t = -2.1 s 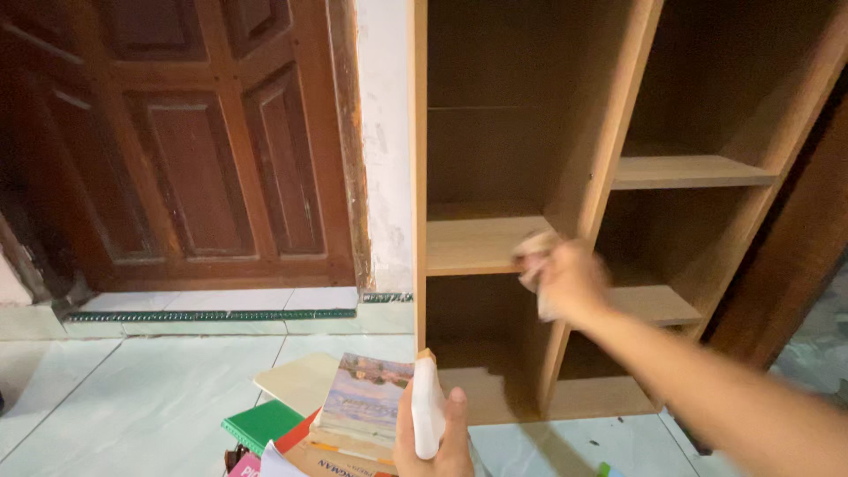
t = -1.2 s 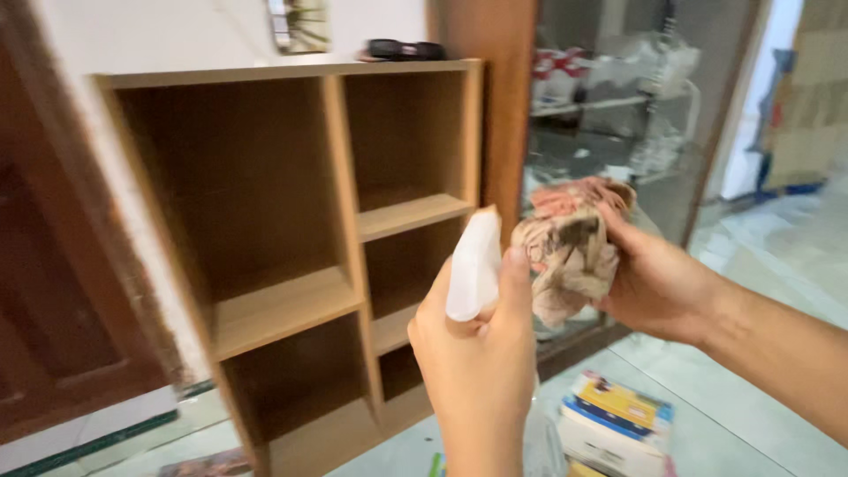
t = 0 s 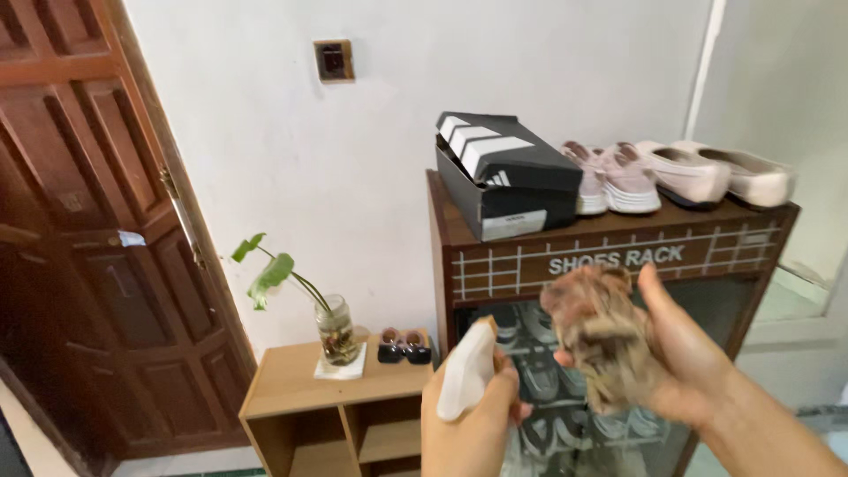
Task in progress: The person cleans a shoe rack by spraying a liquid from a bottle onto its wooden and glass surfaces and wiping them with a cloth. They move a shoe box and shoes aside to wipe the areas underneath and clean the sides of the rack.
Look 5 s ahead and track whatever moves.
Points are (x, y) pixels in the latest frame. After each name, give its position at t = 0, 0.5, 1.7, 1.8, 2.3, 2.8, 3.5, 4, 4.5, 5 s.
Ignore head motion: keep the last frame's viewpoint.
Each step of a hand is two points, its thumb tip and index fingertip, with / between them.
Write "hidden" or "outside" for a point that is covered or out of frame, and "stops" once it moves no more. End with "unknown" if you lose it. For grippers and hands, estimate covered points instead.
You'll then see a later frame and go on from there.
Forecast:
clear spray bottle with white trigger head: (469, 391) (512, 348) (486, 218) (486, 213) (527, 193) (534, 179) (552, 157) (568, 156) (534, 202) (540, 205)
crumpled brown cloth: (600, 334) (536, 272) (480, 161) (482, 159) (509, 140) (510, 124) (542, 95) (560, 93) (525, 148) (558, 181)
black Adidas shoe box: (506, 174) (506, 174) (490, 138) (490, 138) (477, 136) (482, 133) (534, 50) (619, 77) (635, 25) (635, 25)
left hand: (510, 374)/(498, 336) (512, 289)/(492, 265) (477, 166)/(472, 156) (478, 162)/(473, 151) (507, 144)/(489, 140) (512, 126)/(487, 125) (533, 97)/(523, 95) (558, 90)/(544, 86) (523, 142)/(512, 139) (530, 140)/(526, 140)
right hand: (637, 265)/(565, 289) (548, 239)/(529, 243) (523, 109)/(546, 94) (511, 125)/(539, 101) (531, 94)/(554, 95) (543, 96)/(556, 132) (589, 38)/(585, 67) (677, 32)/(681, 73) (606, 73)/(598, 75) (557, 136)/(537, 156)

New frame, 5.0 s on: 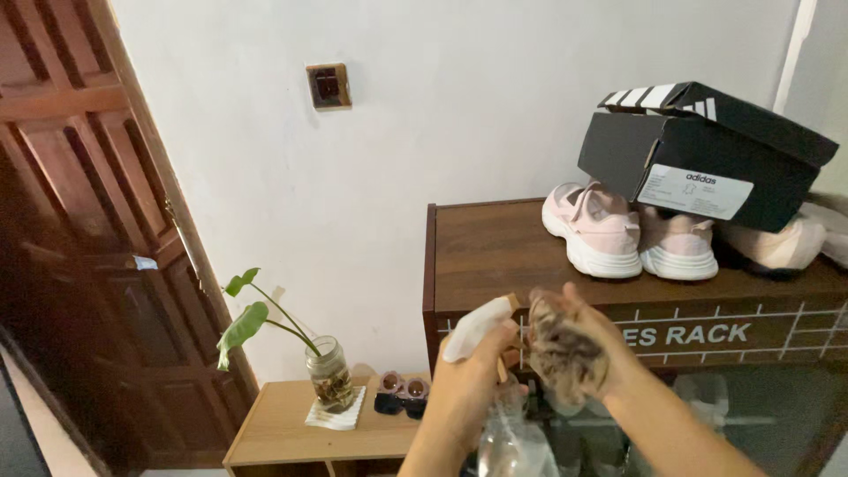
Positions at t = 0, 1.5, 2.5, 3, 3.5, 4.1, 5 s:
clear spray bottle with white trigger head: (507, 427) (445, 421) (434, 442) (455, 426) (464, 413) (443, 406) (438, 396)
crumpled brown cloth: (564, 347) (490, 300) (504, 328) (492, 333) (493, 333) (535, 348) (527, 269)
left hand: (505, 326)/(509, 311) (447, 309)/(456, 295) (458, 387)/(469, 363) (417, 335)/(433, 304) (449, 316)/(447, 268) (468, 311)/(488, 304) (465, 313)/(456, 313)
right hand: (568, 287)/(542, 301) (545, 246)/(524, 247) (462, 215)/(462, 219) (475, 237)/(471, 252) (515, 346)/(498, 296) (549, 311)/(513, 307) (533, 233)/(507, 242)

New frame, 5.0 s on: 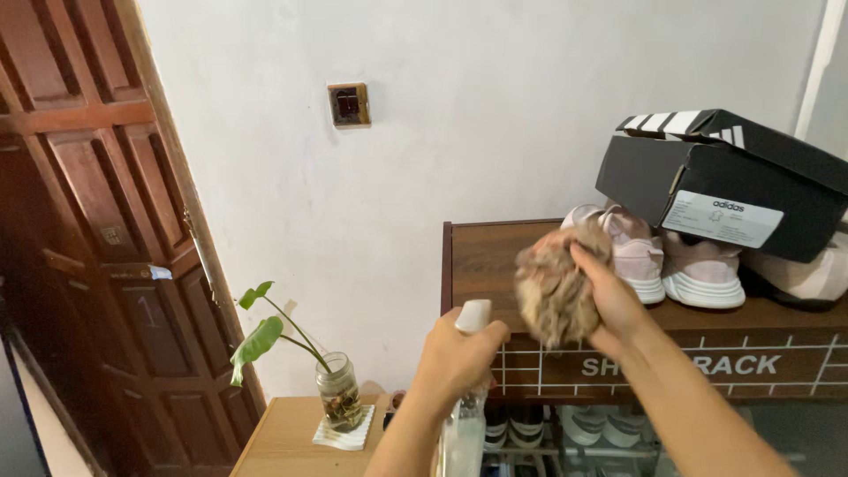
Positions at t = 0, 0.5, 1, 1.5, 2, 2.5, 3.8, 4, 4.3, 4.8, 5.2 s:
clear spray bottle with white trigger head: (465, 417) (467, 377) (466, 353) (471, 346) (477, 352) (481, 334) (481, 327) (484, 325) (485, 326) (451, 366) (471, 400)
crumpled brown cloth: (559, 285) (530, 292) (510, 234) (497, 252) (523, 288) (500, 244) (543, 211) (483, 218) (529, 216) (491, 252) (519, 307)
left hand: (496, 329)/(484, 328) (468, 291)/(457, 295) (449, 285)/(453, 281) (456, 279)/(461, 286) (466, 280)/(469, 278) (475, 276)/(478, 282) (470, 272)/(472, 266) (474, 271)/(474, 267) (473, 272)/(473, 265) (440, 301)/(440, 291) (462, 308)/(465, 304)
right hand: (567, 247)/(537, 256) (491, 327)/(485, 296) (479, 245)/(480, 229) (468, 272)/(463, 253) (487, 313)/(481, 289) (469, 264)/(464, 244) (504, 206)/(509, 202) (452, 216)/(453, 206) (491, 216)/(496, 204) (463, 265)/(458, 252) (490, 348)/(479, 321)

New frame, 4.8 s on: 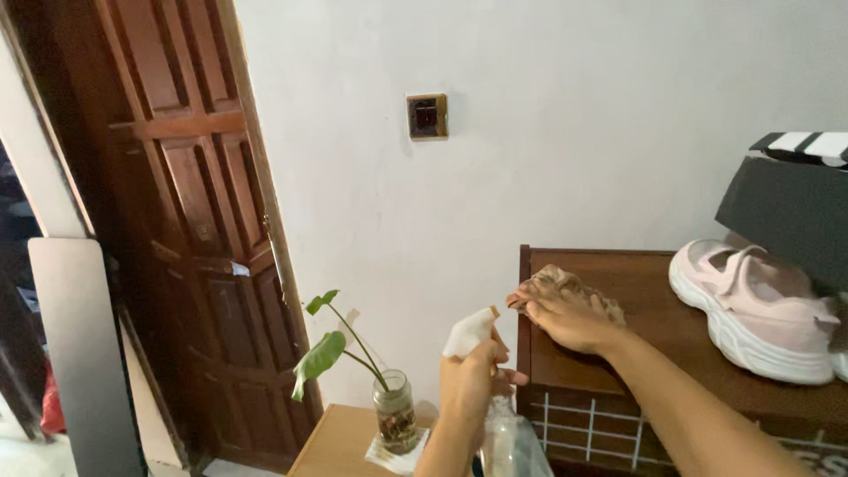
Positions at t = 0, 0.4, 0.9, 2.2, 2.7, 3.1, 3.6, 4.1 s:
clear spray bottle with white trigger head: (506, 427) (527, 476) (526, 470) (544, 434) (537, 476) outside outside outside
crumpled brown cloth: (564, 293) (594, 369) (594, 365) (570, 273) (634, 373) (629, 389) (716, 445) (770, 458)
black Adidas shoe box: (792, 205) (792, 205) (792, 205) (792, 205) (792, 205) (792, 205) (792, 205) outside
left hand: (500, 350)/(500, 337) (524, 364)/(529, 358) (529, 355)/(534, 356) (537, 350)/(515, 313) (532, 386)/(515, 342) (603, 390)/(620, 384) (664, 393)/(683, 364) (715, 400)/(727, 364)
right hand: (530, 306)/(525, 288) (555, 413)/(544, 376) (553, 388)/(548, 354) (536, 286)/(540, 266) (588, 393)/(580, 357) (616, 397)/(632, 362) (737, 395)/(802, 320) (847, 385)/outside

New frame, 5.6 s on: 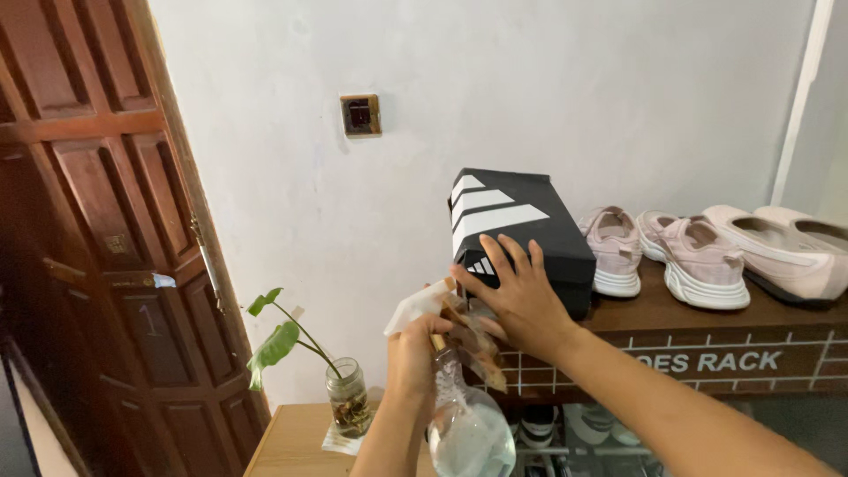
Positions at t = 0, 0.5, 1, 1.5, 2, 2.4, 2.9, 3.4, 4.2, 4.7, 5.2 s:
clear spray bottle with white trigger head: (464, 413) (516, 430) (591, 415) (601, 411) (598, 395) (616, 403) (749, 425) (759, 431) (695, 351) (642, 353) (634, 341)
crumpled brown cloth: (477, 342) (549, 366) (619, 352) (622, 345) (613, 324) (618, 327) (736, 339) (756, 322) (688, 270) (657, 251) (578, 227)
pink strap sneaker with white sole: (611, 249) (611, 249) (600, 260) (601, 246) (525, 147) (495, 181) (489, 174) stops
pink strap sneaker with white sole: (693, 260) (693, 260) (665, 271) (664, 271) (587, 173) (556, 194) (545, 182) stops
left hand: (441, 324)/(450, 302) (511, 343)/(523, 306) (581, 330)/(584, 289) (585, 322)/(587, 286) (573, 308)/(567, 265) (583, 316)/(574, 279) (686, 309)/(696, 303) (707, 298)/(702, 299) (657, 261)/(656, 259) (634, 282)/(613, 262) (624, 280)/(602, 264)
right hand: (480, 317)/(456, 268) (648, 282)/(641, 248) (647, 280)/(625, 228) (602, 259)/(618, 243) (534, 175)/(546, 149) (514, 201)/(516, 153) (697, 284)/(637, 245) (732, 293)/(688, 266) (679, 299)/(654, 266) (624, 257)/(622, 234) (559, 246)/(543, 236)

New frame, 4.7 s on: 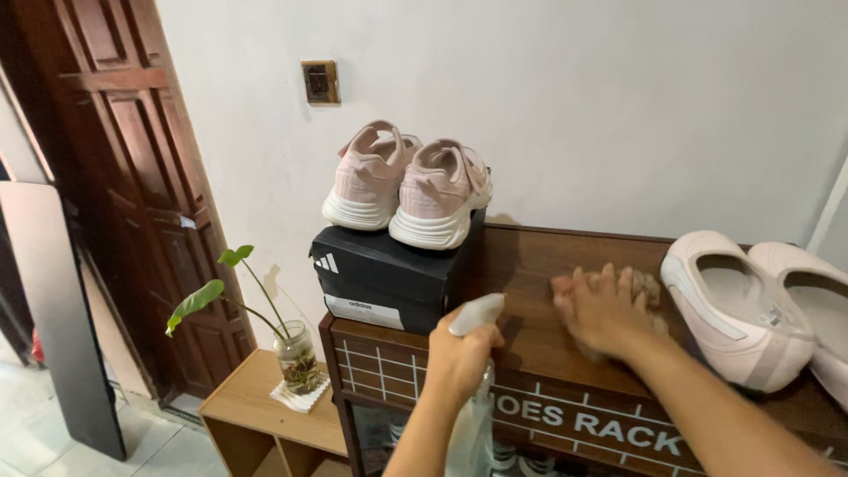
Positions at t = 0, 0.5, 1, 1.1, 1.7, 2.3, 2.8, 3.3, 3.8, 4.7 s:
clear spray bottle with white trigger head: (473, 413) (481, 398) (474, 413) (476, 415) (476, 411) (482, 414) (474, 412) (470, 420) (463, 409) outside
crumpled brown cloth: (610, 299) (534, 249) (602, 285) (598, 268) (585, 331) (563, 315) (580, 259) (578, 264) (540, 271) (645, 412)
left hand: (495, 334)/(496, 304) (495, 328)/(494, 303) (490, 325)/(488, 302) (489, 324)/(487, 305) (488, 324)/(487, 313) (495, 326)/(494, 315) (488, 323)/(487, 308) (481, 330)/(480, 313) (465, 335)/(475, 307) (593, 367)/(629, 346)
right hand: (560, 298)/(580, 268) (501, 266)/(497, 250) (551, 283)/(563, 263) (547, 263)/(559, 247) (547, 336)/(533, 313) (525, 348)/(522, 321) (539, 254)/(547, 240) (543, 257)/(548, 249) (510, 279)/(514, 263) (640, 357)/(609, 356)

